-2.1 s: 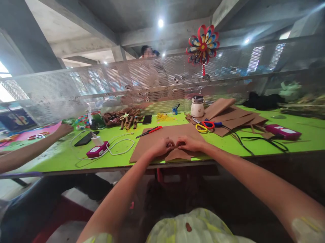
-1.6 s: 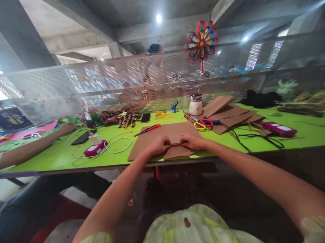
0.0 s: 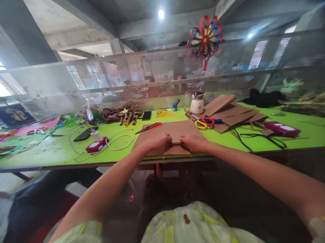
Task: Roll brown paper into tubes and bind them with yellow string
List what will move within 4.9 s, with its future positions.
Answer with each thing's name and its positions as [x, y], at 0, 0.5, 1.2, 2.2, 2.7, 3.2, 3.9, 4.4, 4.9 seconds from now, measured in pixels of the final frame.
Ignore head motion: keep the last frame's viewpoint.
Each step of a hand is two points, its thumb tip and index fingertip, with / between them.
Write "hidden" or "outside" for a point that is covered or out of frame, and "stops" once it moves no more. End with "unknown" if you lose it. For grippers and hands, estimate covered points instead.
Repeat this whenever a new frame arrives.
small pleated brown paper sheet: [177, 149] [176, 148] [174, 148] [175, 156] [178, 158] [178, 162] [177, 164] stops
left hand: [169, 145]/[169, 147] [171, 146]/[169, 147] [170, 138]/[172, 139] [173, 148]/[175, 148] [171, 153]/[173, 153] [170, 156]/[173, 156] [172, 156]/[175, 155] [170, 158]/[172, 159] [167, 158]/[167, 159]
right hand: [183, 145]/[183, 145] [183, 146]/[182, 146] [182, 144]/[180, 143] [178, 145]/[178, 147] [184, 149]/[183, 149] [179, 154]/[176, 154] [179, 154]/[176, 155] [185, 155]/[185, 157] [185, 155]/[186, 157]

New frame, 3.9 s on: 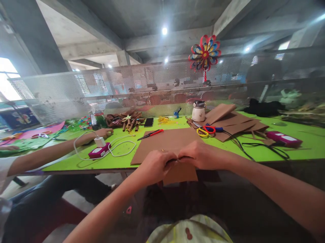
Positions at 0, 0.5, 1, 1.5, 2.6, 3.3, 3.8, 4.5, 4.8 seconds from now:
small pleated brown paper sheet: [180, 171] [181, 173] [182, 173] [182, 174] [204, 194] [182, 172] [180, 157] stops
left hand: [175, 163]/[178, 163] [173, 165]/[175, 167] [170, 166]/[170, 166] [167, 164]/[168, 166] [176, 173]/[178, 178] [169, 147]/[173, 151] [178, 149]/[178, 150] [174, 151]/[174, 151] [173, 150]/[174, 150]
right hand: [182, 161]/[179, 163] [188, 163]/[188, 165] [188, 162]/[189, 165] [189, 162]/[190, 165] [198, 173]/[174, 165] [191, 163]/[188, 162] [180, 150]/[180, 150] stops

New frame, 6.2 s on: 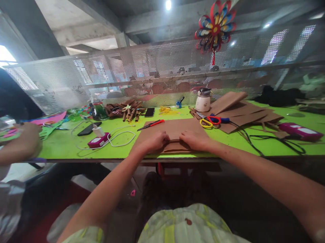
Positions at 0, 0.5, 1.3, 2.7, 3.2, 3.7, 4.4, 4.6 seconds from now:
small pleated brown paper sheet: [176, 146] [174, 147] [176, 152] [180, 157] [177, 157] [182, 160] [177, 165] [179, 162]
left hand: [167, 141]/[169, 143] [168, 141]/[168, 143] [176, 143]/[171, 149] [166, 152]/[174, 152] [169, 151]/[168, 153] [165, 155]/[168, 154] [178, 167]/[189, 171] [160, 135]/[165, 134]
right hand: [184, 142]/[182, 142] [181, 145]/[181, 144] [181, 145]/[179, 144] [184, 148]/[181, 150] [187, 149]/[185, 151] [206, 129]/[183, 124] [187, 160]/[179, 159] [184, 156]/[184, 155]

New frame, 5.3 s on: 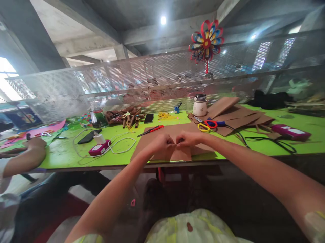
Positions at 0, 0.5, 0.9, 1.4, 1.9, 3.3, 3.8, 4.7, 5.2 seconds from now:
small pleated brown paper sheet: [180, 153] [180, 152] [180, 151] [179, 151] [179, 152] [176, 151] [181, 160] [177, 168] [175, 178]
left hand: [173, 146]/[173, 148] [174, 146]/[175, 147] [175, 146]/[175, 147] [174, 147]/[173, 148] [172, 149]/[171, 151] [178, 145]/[176, 149] [175, 158]/[181, 155] [171, 165]/[171, 167] [170, 176]/[162, 174]
right hand: [178, 147]/[178, 148] [182, 147]/[180, 147] [182, 147]/[182, 147] [183, 147]/[182, 147] [187, 150]/[184, 148] [184, 145]/[179, 142] [184, 157]/[179, 155] [183, 162]/[180, 163] [184, 171]/[182, 173]

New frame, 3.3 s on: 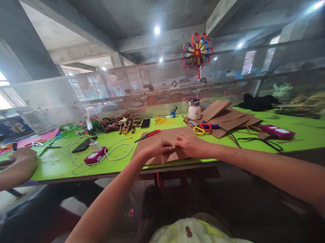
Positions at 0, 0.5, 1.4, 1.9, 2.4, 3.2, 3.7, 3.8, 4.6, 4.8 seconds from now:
small pleated brown paper sheet: [174, 155] [178, 163] [175, 172] [172, 181] [172, 182] [178, 162] [173, 152] stops
left hand: [175, 149]/[174, 153] [173, 162]/[178, 159] [169, 169]/[169, 171] [168, 180]/[161, 179] [154, 169]/[155, 174] [163, 153]/[168, 154] [172, 148]/[171, 150] [171, 148]/[170, 150] [167, 150]/[168, 149] [167, 150]/[168, 149]
right hand: [181, 148]/[176, 146] [182, 160]/[176, 159] [180, 165]/[178, 167] [181, 174]/[179, 176] [187, 155]/[174, 153] [180, 158]/[178, 159] [172, 149]/[172, 149] stops

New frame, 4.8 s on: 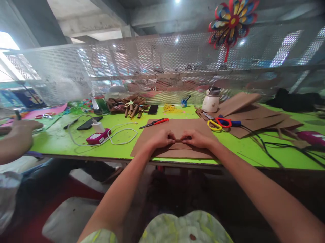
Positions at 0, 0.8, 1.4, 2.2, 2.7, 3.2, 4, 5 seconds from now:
small pleated brown paper sheet: [179, 146] [179, 146] [177, 144] [173, 135] [180, 131] [181, 132] [181, 133] [184, 131]
left hand: [174, 142]/[174, 141] [169, 142]/[175, 143] [176, 141]/[171, 144] [177, 131]/[175, 135] [180, 131]/[180, 133] [181, 130]/[181, 134] [180, 132]/[175, 137] [175, 121]/[176, 124]
right hand: [182, 142]/[180, 142] [187, 142]/[184, 144] [187, 144]/[184, 144] [182, 131]/[178, 131] [181, 126]/[182, 131] [182, 126]/[183, 130] [185, 124]/[187, 130] [184, 130]/[183, 132]

